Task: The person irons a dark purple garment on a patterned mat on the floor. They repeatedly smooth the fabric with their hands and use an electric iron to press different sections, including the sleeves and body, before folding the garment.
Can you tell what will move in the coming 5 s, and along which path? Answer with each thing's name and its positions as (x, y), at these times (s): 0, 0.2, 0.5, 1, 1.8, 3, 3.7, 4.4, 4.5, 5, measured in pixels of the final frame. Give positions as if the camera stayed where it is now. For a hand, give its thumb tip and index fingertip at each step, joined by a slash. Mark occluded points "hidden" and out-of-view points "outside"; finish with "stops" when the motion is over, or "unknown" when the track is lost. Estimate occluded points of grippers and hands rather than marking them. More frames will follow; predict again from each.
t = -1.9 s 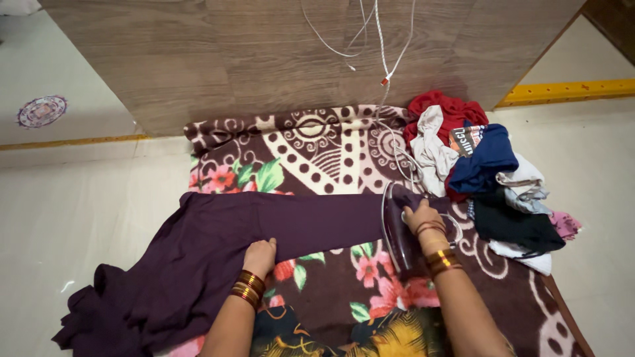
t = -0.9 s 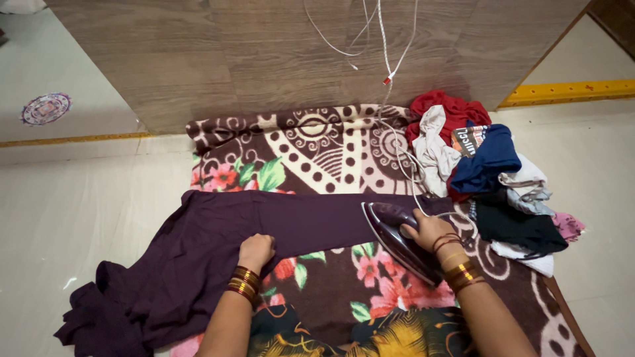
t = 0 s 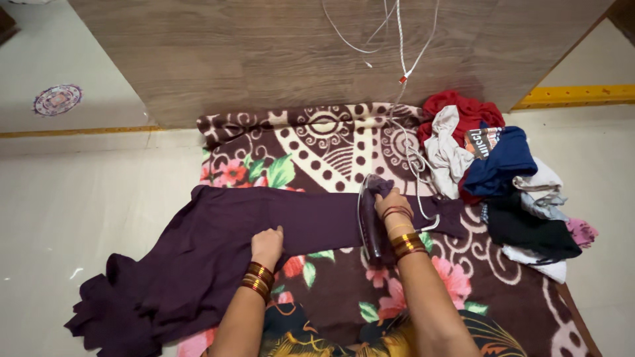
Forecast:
purple electric iron: (375, 220) (372, 224) (372, 231) (374, 234) (337, 218) (323, 232) (298, 224) (299, 239) (299, 240) (286, 225)
left hand: (280, 247)/(276, 233) (279, 243)/(276, 231) (281, 248)/(276, 233) (282, 250)/(276, 232) (280, 250)/(275, 232) (279, 253)/(270, 223) (277, 255)/(264, 217) (277, 256)/(259, 220) stops
right hand: (376, 196)/(394, 194) (374, 204)/(393, 200) (372, 215)/(389, 206) (373, 223)/(383, 208) (338, 201)/(353, 193) (321, 218)/(334, 208) (297, 203)/(313, 199) (298, 230)/(310, 213) (298, 230)/(311, 214) (281, 208)/(298, 192)

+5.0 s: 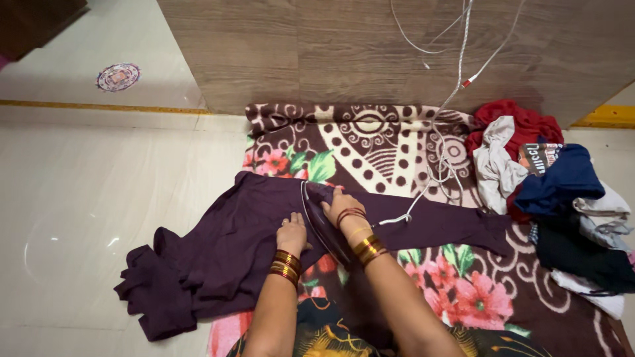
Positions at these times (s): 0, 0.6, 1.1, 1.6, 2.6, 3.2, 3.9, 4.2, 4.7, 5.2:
purple electric iron: (325, 220) (315, 208) (325, 222) (336, 238) (339, 221) (362, 234) (372, 226) (378, 217) (404, 229) (418, 233)
left hand: (310, 250)/(297, 214) (308, 250)/(297, 214) (307, 250)/(298, 220) (309, 256)/(303, 220) (304, 250)/(310, 223) stops
right hand: (323, 203)/(340, 188) (315, 186)/(331, 180) (321, 204)/(337, 194) (334, 222)/(348, 215) (340, 204)/(354, 198) (364, 220)/(379, 214) (376, 207)/(393, 204) (383, 199)/(399, 196) (410, 212)/(427, 208) (425, 214)/(444, 212)

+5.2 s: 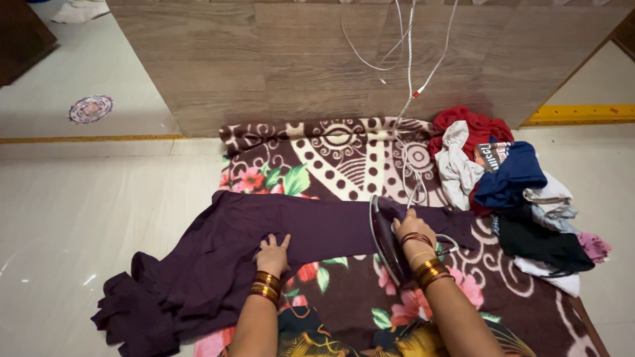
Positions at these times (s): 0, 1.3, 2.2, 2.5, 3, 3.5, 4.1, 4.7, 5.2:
purple electric iron: (390, 238) (426, 248) (430, 225) (432, 231) (438, 250) (439, 242) (445, 234) (508, 217) (524, 240)
right hand: (395, 219)/(412, 217) (432, 228)/(451, 228) (437, 207)/(454, 208) (439, 212)/(459, 213) (446, 231)/(465, 236) (445, 223)/(466, 226) (452, 226)/(471, 225) (517, 228)/(534, 234) (528, 260)/(547, 257)

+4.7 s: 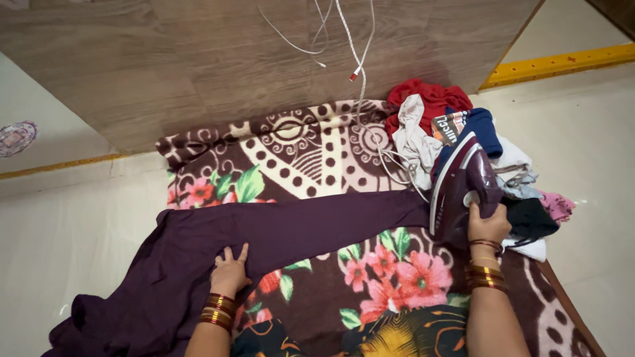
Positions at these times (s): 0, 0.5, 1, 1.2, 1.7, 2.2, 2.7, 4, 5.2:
purple electric iron: (462, 192) (479, 215) (491, 243) stops
dark purple shirt: (199, 264) (199, 264) (199, 264) (199, 264) (199, 264) (198, 262) (216, 257) (211, 211) (218, 216)
left hand: (250, 282)/(246, 242) (251, 281)/(247, 242) (252, 280)/(247, 242) (251, 282)/(246, 243) (243, 248)/(238, 235) (231, 224)/(222, 201) (219, 225)/(209, 212) (195, 261)/(195, 246) (228, 242)/(231, 239)
right hand: (473, 200)/(490, 204) (486, 232)/(505, 226) (484, 258)/(502, 256) (480, 273)/(498, 281) (409, 232)/(414, 227) (407, 195)/(402, 188) (409, 191)/(410, 184) (391, 207)/(388, 193) (390, 196)/(389, 191)

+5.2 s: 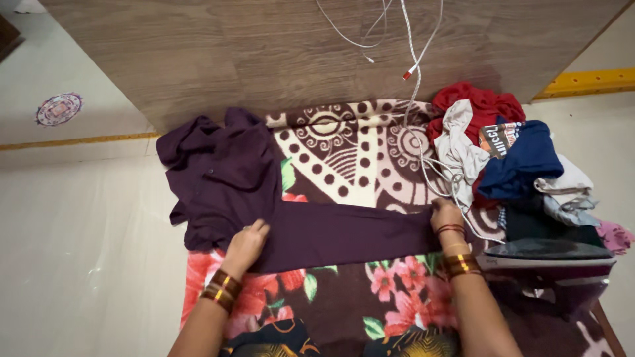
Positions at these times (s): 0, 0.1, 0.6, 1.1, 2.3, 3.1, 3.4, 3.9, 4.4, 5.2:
purple electric iron: (546, 278) (546, 278) (546, 278) (546, 278) (546, 278) (486, 234) (388, 227) (346, 236) (340, 240) (294, 255)
left hand: (262, 235)/(264, 232) (268, 221)/(278, 210) (282, 201)/(277, 198) (278, 238)/(273, 217) (241, 261)/(239, 249) (242, 263)/(232, 259) (243, 264)/(226, 260) (233, 257)/(217, 273) (236, 261)/(226, 263) (240, 261)/(233, 262)
right hand: (435, 207)/(434, 201) (433, 205)/(427, 197) (444, 202)/(442, 203) (413, 220)/(426, 208) (497, 277)/(503, 283) (490, 243)/(505, 233) (389, 229)/(404, 207) (343, 240)/(355, 217) (334, 246)/(352, 221) (292, 260)/(308, 235)

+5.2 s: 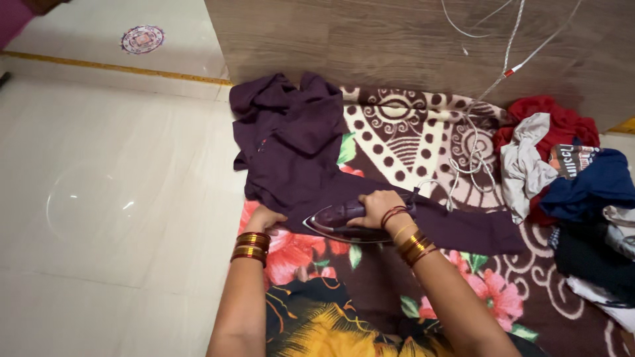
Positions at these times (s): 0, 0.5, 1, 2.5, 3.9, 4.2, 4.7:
purple electric iron: (353, 221) (347, 219) (379, 215) (372, 205) (385, 196) (389, 202) (420, 228)
left hand: (286, 218)/(279, 218) (284, 218)/(276, 222) (285, 210)/(271, 213) (299, 229)/(300, 191) (299, 228)/(298, 191) (299, 229)/(298, 192) (300, 225)/(315, 201)
right hand: (349, 225)/(366, 206) (342, 224)/(359, 205) (375, 216)/(393, 201) (362, 195)/(388, 192) (377, 179)/(400, 183) (383, 187)/(407, 188) (411, 218)/(436, 216)

